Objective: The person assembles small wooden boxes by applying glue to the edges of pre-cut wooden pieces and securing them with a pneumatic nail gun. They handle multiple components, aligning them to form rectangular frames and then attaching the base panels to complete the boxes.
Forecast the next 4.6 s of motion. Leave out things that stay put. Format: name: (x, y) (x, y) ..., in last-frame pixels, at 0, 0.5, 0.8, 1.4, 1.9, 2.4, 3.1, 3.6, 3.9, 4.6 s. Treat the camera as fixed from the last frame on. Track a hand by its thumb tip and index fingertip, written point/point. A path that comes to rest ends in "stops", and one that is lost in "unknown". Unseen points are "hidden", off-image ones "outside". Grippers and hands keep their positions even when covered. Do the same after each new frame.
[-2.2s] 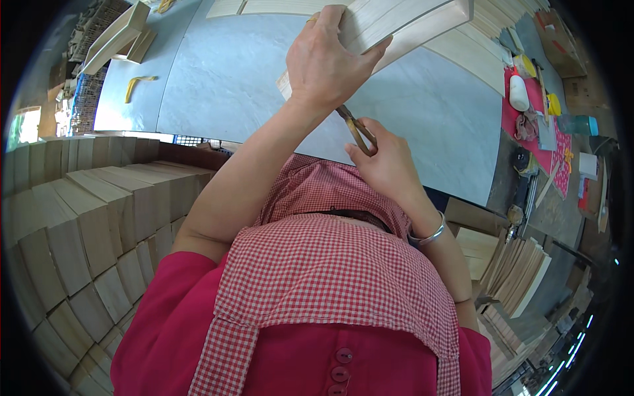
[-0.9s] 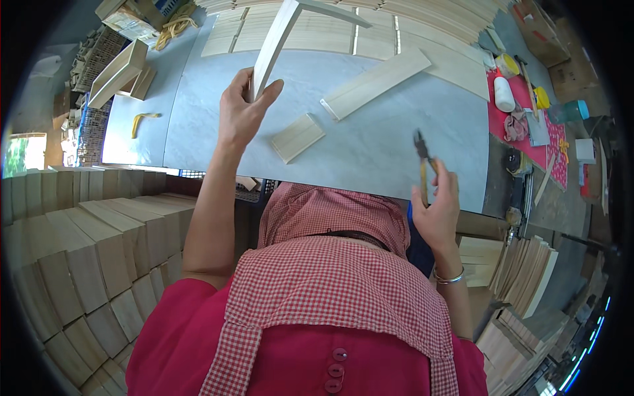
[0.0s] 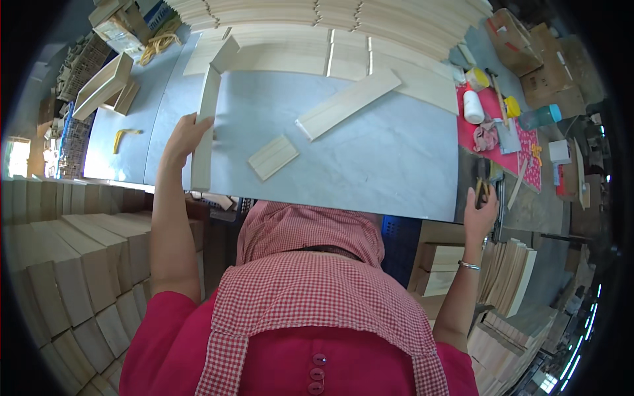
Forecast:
L-shaped joined wooden piece: (210, 101) (220, 112) (214, 104) (205, 113) stops
short wooden slat: (273, 157) (273, 157) (273, 157) (273, 157) (273, 157) (272, 156) (297, 164) stops
yellow-handled cutting pliers: (482, 183) hidden hidden hidden hidden hidden (337, 170) (328, 166) stops
left hand: (211, 121)/(209, 129) (203, 138)/(203, 130) (208, 128)/(194, 107) (302, 148)/(297, 118) (292, 115)/(285, 95) (277, 167)/(259, 133) (297, 165)/(299, 159) (298, 169)/(298, 159) stops
right hand: (472, 190)/(491, 185) (500, 161)/(507, 164) (420, 128)/(427, 117) (506, 188)/(513, 191) (506, 175)/(508, 175) (495, 183)/(479, 182) (347, 199)/(348, 160) (340, 193)/(342, 155) (340, 188)/(344, 160) (340, 192)/(344, 163)

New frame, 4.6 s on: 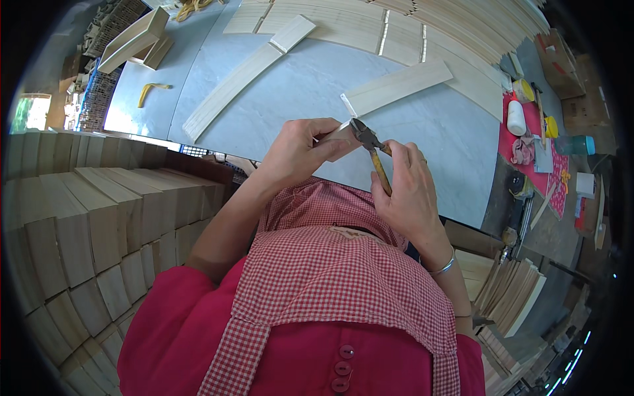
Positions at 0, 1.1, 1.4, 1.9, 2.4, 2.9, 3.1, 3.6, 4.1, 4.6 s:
long wooden slat: (398, 87) (398, 87) (398, 87) (399, 86) (378, 73) (350, 40) (344, 50) (301, 30) (404, 101) (392, 112)
short wooden slat: (339, 141) (286, 113) (282, 131) stops
yellow-handled cutting pliers: (372, 148) (388, 176) (403, 184) (419, 158) (401, 146) (417, 160) (420, 209) (277, 187) (538, 186) hidden
left hand: (338, 147)/(338, 137) (287, 108)/(272, 91) (326, 100)/(309, 72) (394, 110)/(382, 106) (383, 88)/(378, 100) (359, 58)/(355, 66) (351, 69)/(347, 74) (308, 51)/(312, 54) (353, 99)/(351, 92) (348, 101)/(344, 95)
right hand: (380, 176)/(389, 147) (393, 194)/(403, 163) (415, 206)/(417, 169) (421, 177)/(438, 144) (410, 166)/(418, 129) (400, 187)/(411, 160) (424, 221)/(432, 196) (297, 204)/(298, 191) (530, 188)/(537, 189) (545, 157)/(553, 158)

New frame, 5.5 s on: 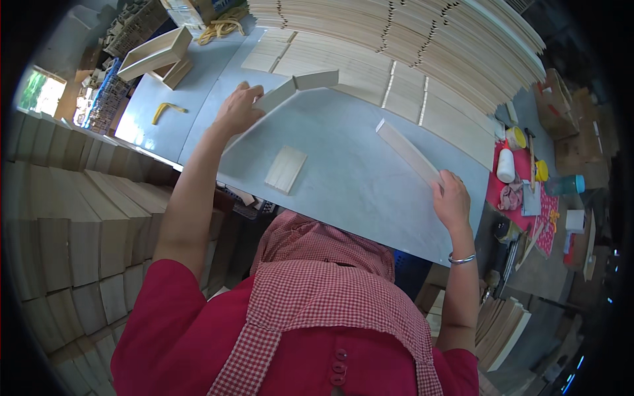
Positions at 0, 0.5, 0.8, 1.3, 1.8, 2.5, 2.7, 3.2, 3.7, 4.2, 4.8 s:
L-shaped joined wooden piece: (271, 99) (327, 102) (343, 103) (354, 103) (324, 111) (326, 138) (302, 143) (314, 130) (335, 123) stops
long wooden slat: (413, 156) (425, 165) (421, 180) (391, 191) (360, 192) (354, 189) (354, 182) stops
short wooden slat: (285, 169) (285, 169) (285, 169) (285, 169) (285, 169) (285, 169) (285, 169) (287, 166) (263, 132) (277, 123) (282, 122)
left hand: (261, 113)/(261, 98) (311, 100)/(327, 94) (325, 105)/(337, 97) (342, 105)/(348, 99) (300, 101)/(292, 85) (288, 154)/(283, 129) (276, 153)/(265, 130) (284, 172)/(265, 153) (268, 146)/(261, 126) (283, 135)/(278, 105) (288, 128)/(281, 111)
right hand: (436, 183)/(442, 182) (435, 194)/(442, 196) (421, 202)/(429, 198) (394, 202)/(392, 187) (361, 196)/(362, 194) (358, 183)/(356, 171) (369, 139)/(359, 119) (379, 132)/(371, 119) (398, 132)/(390, 120) (398, 133)/(388, 120) (385, 136)/(390, 112)

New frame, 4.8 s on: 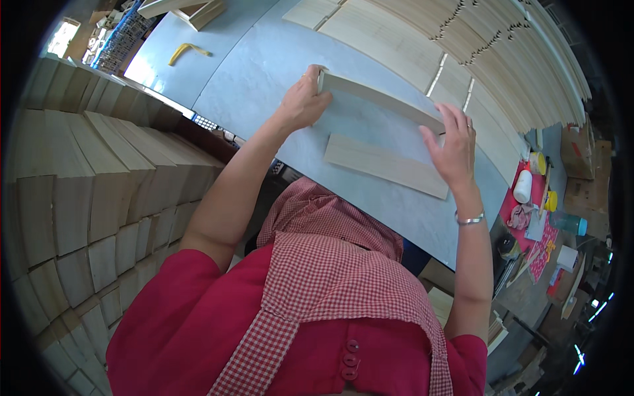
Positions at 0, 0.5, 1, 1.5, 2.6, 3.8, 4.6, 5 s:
L-shaped joined wooden piece: (388, 101) (388, 101) (388, 101) (388, 101) (406, 107) (438, 149) stops
long wooden slat: (387, 165) (388, 169) (380, 145) (382, 143) (382, 146) (405, 184) stops
short wooden slat: (321, 85) (318, 92) (319, 92) (318, 93) (324, 95) (365, 127) stops
yellow rubber band: (185, 48) (185, 48) (185, 48) (185, 48) (185, 48) (185, 48) (192, 55) (488, 122)
left hand: (327, 92)/(321, 74) (339, 84)/(322, 71) (340, 83)/(325, 70) (341, 88)/(322, 67) (310, 129)/(322, 64) (351, 156)/(378, 94) (204, 53)/(205, 54) (438, 115)/(452, 111)
right hand: (427, 127)/(439, 105) (375, 175)/(380, 161) (371, 150)/(367, 138) (363, 143)/(366, 137) (436, 174)/(445, 161) (449, 226)/(473, 188) (446, 227)/(470, 193) (478, 222)/(511, 191)

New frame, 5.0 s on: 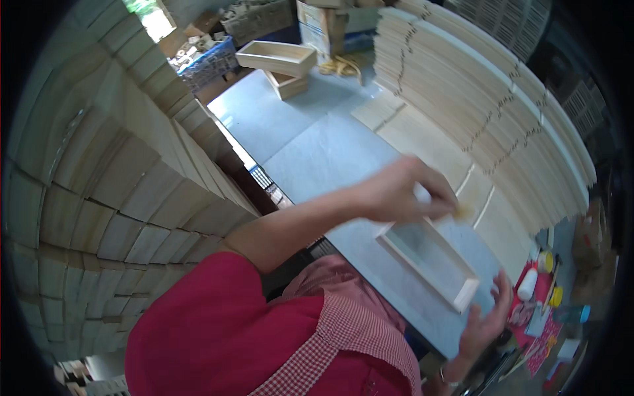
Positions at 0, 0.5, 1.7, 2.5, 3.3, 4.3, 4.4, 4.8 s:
yellow rubber band: (458, 211) (421, 312) (418, 274) (415, 269) stops
left hand: (440, 210)/(451, 207) (397, 294)/(389, 288) (364, 232)/(361, 225) (400, 207)/(396, 187) (382, 206)/(391, 190) (449, 299)/(442, 289) (450, 301)/(444, 289) (437, 283)/(460, 273)
right hand: (470, 299)/(503, 273) (389, 348)/(405, 341) (447, 306)/(458, 319) (478, 289)/(485, 281) (401, 205)/(408, 204) (462, 278)/(455, 289) (464, 277)/(455, 288) (466, 294)/(454, 295)

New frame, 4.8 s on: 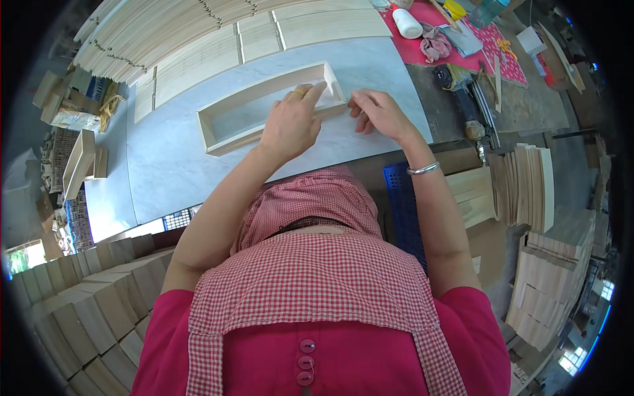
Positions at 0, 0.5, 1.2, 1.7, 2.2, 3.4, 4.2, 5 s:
L-shaped joined wooden piece: (269, 85) (269, 85) (267, 88) (265, 88) (269, 90) (265, 84) (285, 141) (284, 160)
long wooden slat: (263, 133) (263, 133) (275, 125) (271, 130) (274, 134) (266, 120) (270, 96) (272, 110)
yellow rubber band: (253, 140) (253, 140) (291, 122) (266, 133) (270, 131) (248, 75) hidden hidden
left hand: (314, 117)/(320, 88) (319, 126)/(343, 97) (287, 131)/(287, 119) (204, 155)/(209, 155) (207, 157)/(210, 157) (206, 147)/(199, 140) (206, 111)/(206, 100) (275, 77)/(276, 72)
right hand: (353, 92)/(351, 107) (347, 110)/(348, 103) (347, 112)/(340, 101) (350, 98)/(352, 101) (347, 106)/(352, 109) (334, 97)/(346, 92) (334, 92)/(342, 82) (334, 113)/(341, 102)

